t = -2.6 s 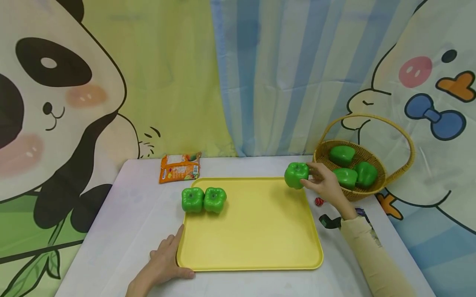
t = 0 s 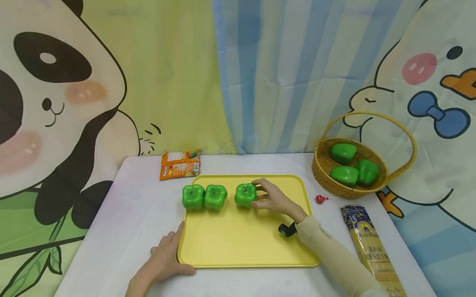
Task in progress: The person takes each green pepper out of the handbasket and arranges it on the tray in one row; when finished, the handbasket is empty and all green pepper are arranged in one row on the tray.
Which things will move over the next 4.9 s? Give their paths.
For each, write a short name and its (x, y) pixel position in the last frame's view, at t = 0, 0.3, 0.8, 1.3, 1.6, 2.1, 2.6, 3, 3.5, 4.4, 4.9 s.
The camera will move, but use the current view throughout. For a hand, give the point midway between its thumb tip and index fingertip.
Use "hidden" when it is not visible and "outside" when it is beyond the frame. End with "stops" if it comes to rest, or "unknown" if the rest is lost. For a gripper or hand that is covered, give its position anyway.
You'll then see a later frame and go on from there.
right hand: (248, 195) (244, 195) (241, 195) (240, 194) (242, 193) (258, 185) (287, 181) (313, 173) (340, 163) (364, 151) (365, 149)

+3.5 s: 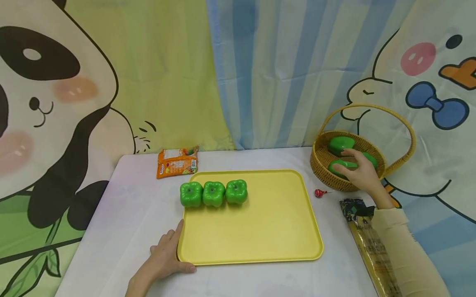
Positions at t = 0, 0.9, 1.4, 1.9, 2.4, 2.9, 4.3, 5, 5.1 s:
green bell pepper: (370, 161) (370, 161) (364, 165) (365, 163) (365, 163) (362, 161) (365, 159) (359, 150) (356, 150)
right hand: (339, 157) (363, 144) (364, 143) (362, 144) (359, 147) (353, 151) (361, 151) (354, 144) (352, 144)

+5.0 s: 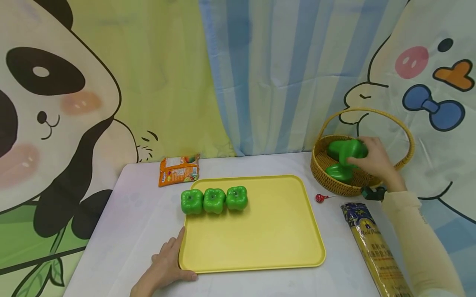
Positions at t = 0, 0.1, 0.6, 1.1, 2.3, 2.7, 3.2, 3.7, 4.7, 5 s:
green bell pepper: (353, 153) (350, 153) (333, 156) (320, 160) (291, 175) (282, 181) (272, 184) (268, 193) (261, 199) (259, 199)
right hand: (352, 148) (349, 148) (336, 155) (322, 159) (293, 176) (283, 181) (274, 185) (270, 193) (263, 198) (261, 199)

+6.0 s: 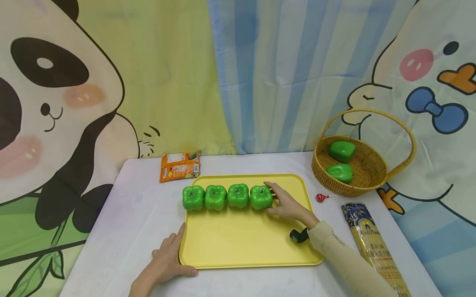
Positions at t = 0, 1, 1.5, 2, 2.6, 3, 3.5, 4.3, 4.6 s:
right hand: (263, 197) (273, 194) (300, 172) (335, 148) (348, 137) (352, 137) (352, 139) (347, 142) (345, 143)

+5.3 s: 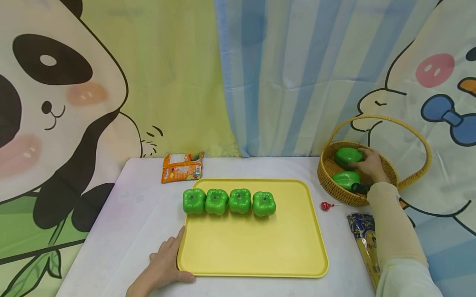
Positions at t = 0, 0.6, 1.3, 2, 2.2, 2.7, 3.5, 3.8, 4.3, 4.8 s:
green bell pepper: (349, 157) (351, 160) (356, 158) (335, 166) (330, 171) (315, 183) (293, 199) (289, 202) stops
right hand: (354, 156) (354, 156) (356, 151) (328, 162) (321, 168) (306, 181) (283, 200) stops

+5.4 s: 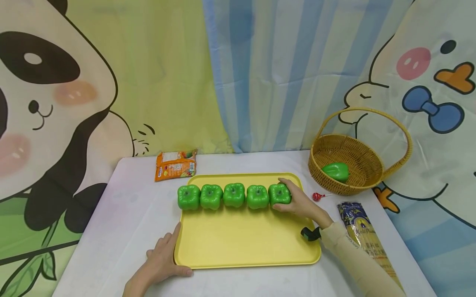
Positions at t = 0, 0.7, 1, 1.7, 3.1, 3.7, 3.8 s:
right hand: (275, 193) (273, 193) (274, 193) (288, 187) (339, 160) (345, 158) (344, 158)

